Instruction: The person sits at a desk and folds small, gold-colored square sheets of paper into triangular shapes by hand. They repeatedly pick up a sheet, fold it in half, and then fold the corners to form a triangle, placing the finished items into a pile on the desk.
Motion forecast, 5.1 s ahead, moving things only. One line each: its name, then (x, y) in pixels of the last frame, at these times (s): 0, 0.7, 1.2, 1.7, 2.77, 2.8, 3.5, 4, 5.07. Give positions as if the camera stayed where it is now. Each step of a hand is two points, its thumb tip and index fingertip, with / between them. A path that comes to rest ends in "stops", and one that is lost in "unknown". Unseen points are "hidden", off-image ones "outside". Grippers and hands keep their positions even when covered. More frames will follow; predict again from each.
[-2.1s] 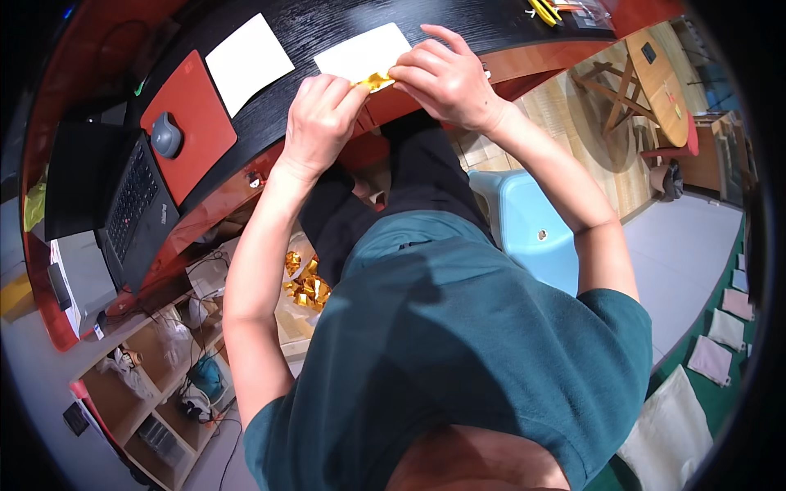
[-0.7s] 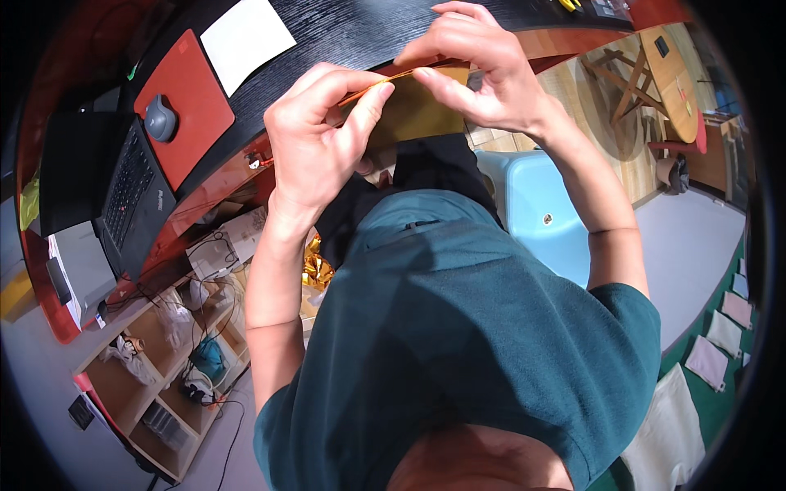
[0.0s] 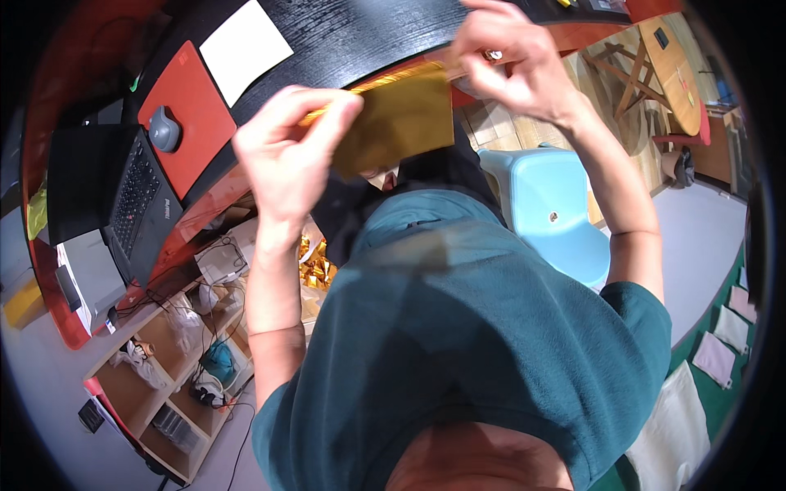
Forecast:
gold foil paper square with white back: (395, 118) (401, 44) (452, 12) (404, 10) (405, 19) stops
gold foil paper square with white back: (388, 120) (376, 46) (334, 10) (247, 3) stops
left hand: (336, 102)/(332, 93) (334, 64)/(323, 51) (290, 30)/(283, 25) (383, 36)/(385, 16) (397, 35)/(391, 22) (402, 40)/(396, 27) (407, 49)/(402, 30) (405, 51)/(400, 30) (403, 51)/(397, 27)
right hand: (470, 58)/(468, 53) (418, 52)/(409, 46) (487, 10)/(476, 23) (402, 60)/(392, 41) (426, 10)/(429, 6) (426, 10)/(429, 5) (431, 10)/(439, 5) (432, 10)/(440, 4) (437, 8)/(442, 4)

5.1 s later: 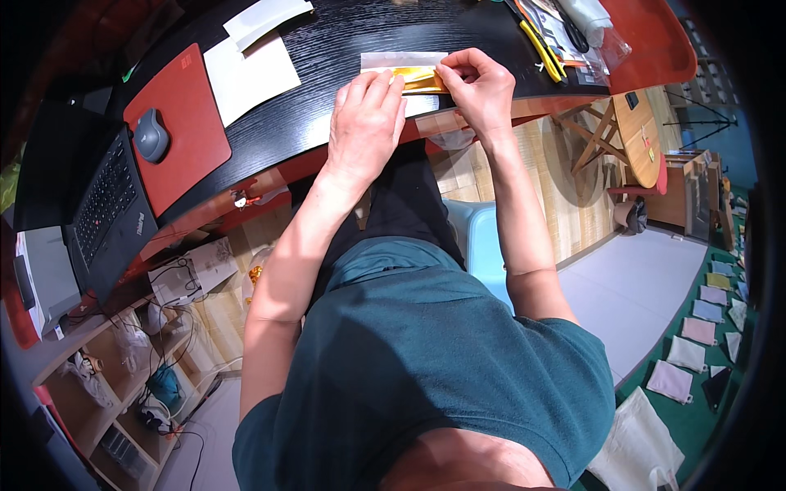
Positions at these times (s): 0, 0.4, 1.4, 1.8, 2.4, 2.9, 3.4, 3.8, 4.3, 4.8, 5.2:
left hand: (401, 103)/(401, 79) (404, 108)/(403, 80) (390, 99)/(399, 84) (382, 106)/(402, 86) (372, 115)/(403, 92) (367, 114)/(380, 97) (359, 106)/(370, 92) (373, 95)/(368, 88) (383, 112)/(390, 89) stops
right hand: (440, 65)/(445, 62) (419, 95)/(408, 72) (421, 73)/(442, 64) (400, 103)/(443, 59) (457, 55)/(474, 47) (395, 119)/(396, 101) (402, 118)/(398, 108) (402, 87)/(406, 81) (403, 79)/(406, 71) (405, 79)/(412, 69) (406, 81)/(414, 71)

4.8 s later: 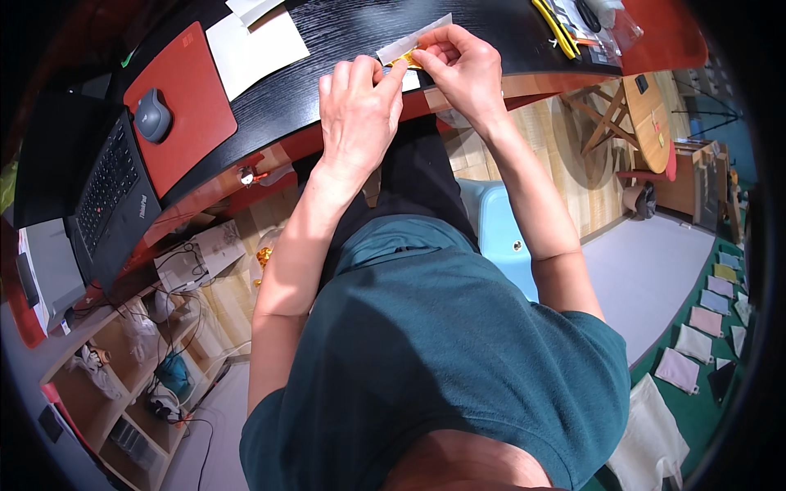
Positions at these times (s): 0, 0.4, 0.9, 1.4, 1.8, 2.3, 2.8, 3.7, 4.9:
gold foil paper square with white back: (409, 48) (410, 47) (428, 44) (417, 40) (410, 43) (413, 44) (420, 45) (429, 48) (426, 41)
left hand: (397, 86)/(406, 64) (398, 86)/(408, 62) (391, 66)/(385, 57) (374, 66)/(364, 58) (371, 65)/(364, 58) (366, 66)/(368, 58) (423, 94)/(426, 71) (418, 55)/(425, 46) (425, 54)/(416, 55)
right hand: (417, 52)/(423, 42) (417, 54)/(425, 44) (430, 97)/(405, 71) (410, 92)/(400, 71) (426, 88)/(417, 76) (433, 82)/(435, 73) (447, 86)/(442, 71) (448, 81)/(445, 67) (451, 84)/(448, 61)

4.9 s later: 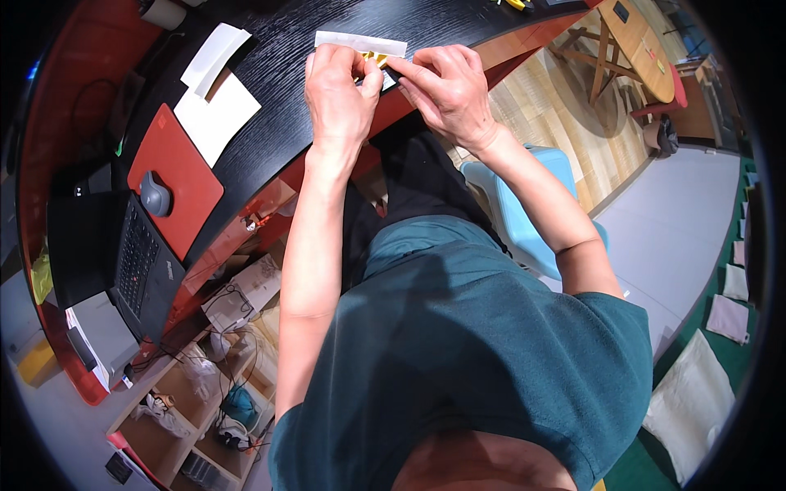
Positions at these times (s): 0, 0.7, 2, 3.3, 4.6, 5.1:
gold foil paper square with white back: (366, 50) (370, 53) (369, 57) (375, 52) (364, 77) (359, 77)
left hand: (370, 63)/(362, 67) (373, 63)/(369, 56) (374, 70)/(371, 59) (364, 69)/(375, 53) (342, 91)/(349, 66) (332, 92)/(333, 83)
right hand: (408, 82)/(392, 62) (407, 84)/(392, 65) (402, 84)/(393, 72) (427, 31)/(423, 25) (383, 86)/(370, 58) (400, 66)/(376, 58)

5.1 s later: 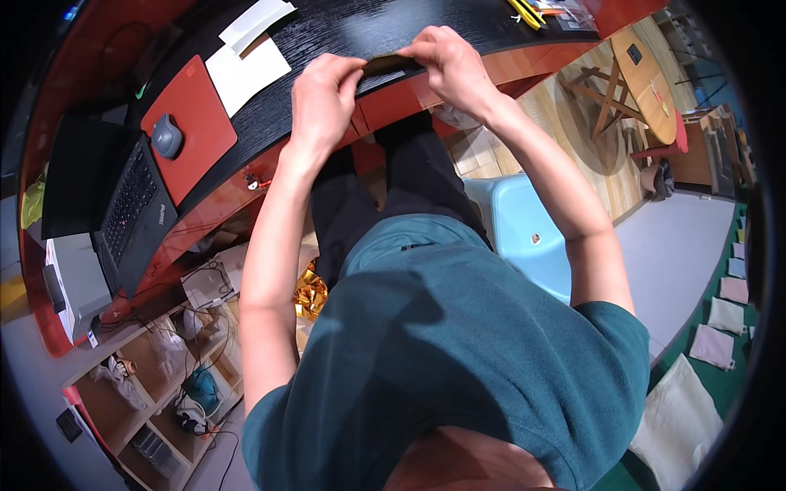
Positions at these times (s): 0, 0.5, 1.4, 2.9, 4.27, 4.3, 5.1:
gold foil paper square with white back: (386, 64) (378, 53) (371, 68) (345, 65) (360, 63) (360, 63) (345, 50)
left hand: (359, 71)/(362, 64) (359, 74)/(361, 72) (339, 63)/(327, 54) (316, 68)/(303, 62) (339, 83)/(330, 66) (339, 83)/(331, 67) (298, 76)/(291, 76)
right hand: (424, 62)/(403, 51) (415, 68)/(395, 50) (403, 49)/(403, 35) (380, 64)/(379, 56) (389, 57)/(387, 49) (388, 56)/(387, 50) (362, 30)/(365, 39)

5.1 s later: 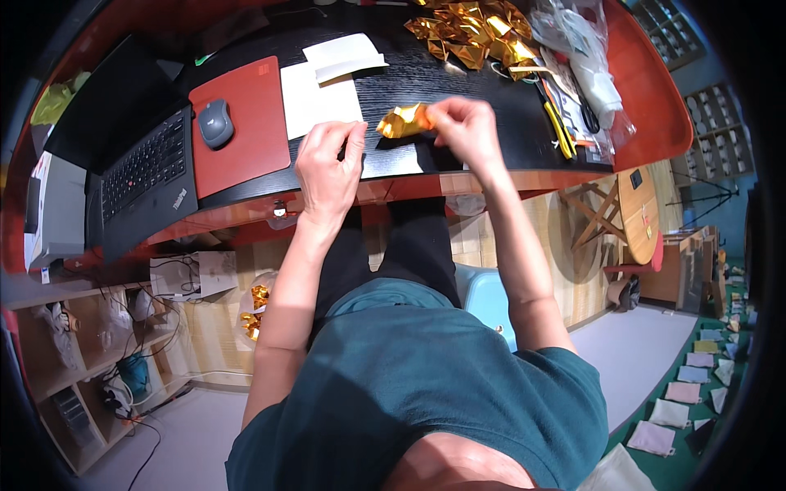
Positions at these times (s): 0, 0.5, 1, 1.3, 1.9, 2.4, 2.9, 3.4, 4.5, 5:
gold foil paper square with white back: (344, 56) (355, 58) (437, 142) (436, 136) (447, 144) (447, 136) (446, 135) (446, 136) (440, 125) (440, 127)
left hand: (366, 130)/(357, 125) (366, 130)/(351, 116) (424, 178)/(416, 149) (422, 184)/(430, 160) (432, 168)/(435, 144) (429, 152)/(442, 135) (431, 158)/(441, 140) (431, 156)/(442, 139) (439, 165)/(439, 135) (438, 167)/(440, 134)
right hand: (429, 109)/(427, 117) (388, 74)/(382, 70) (484, 119)/(469, 110) (468, 131)/(461, 117) (448, 177)/(457, 148) (453, 136)/(460, 135) (453, 138)/(459, 137) (458, 136)/(462, 134) (451, 154)/(448, 139) (459, 141)/(459, 126)

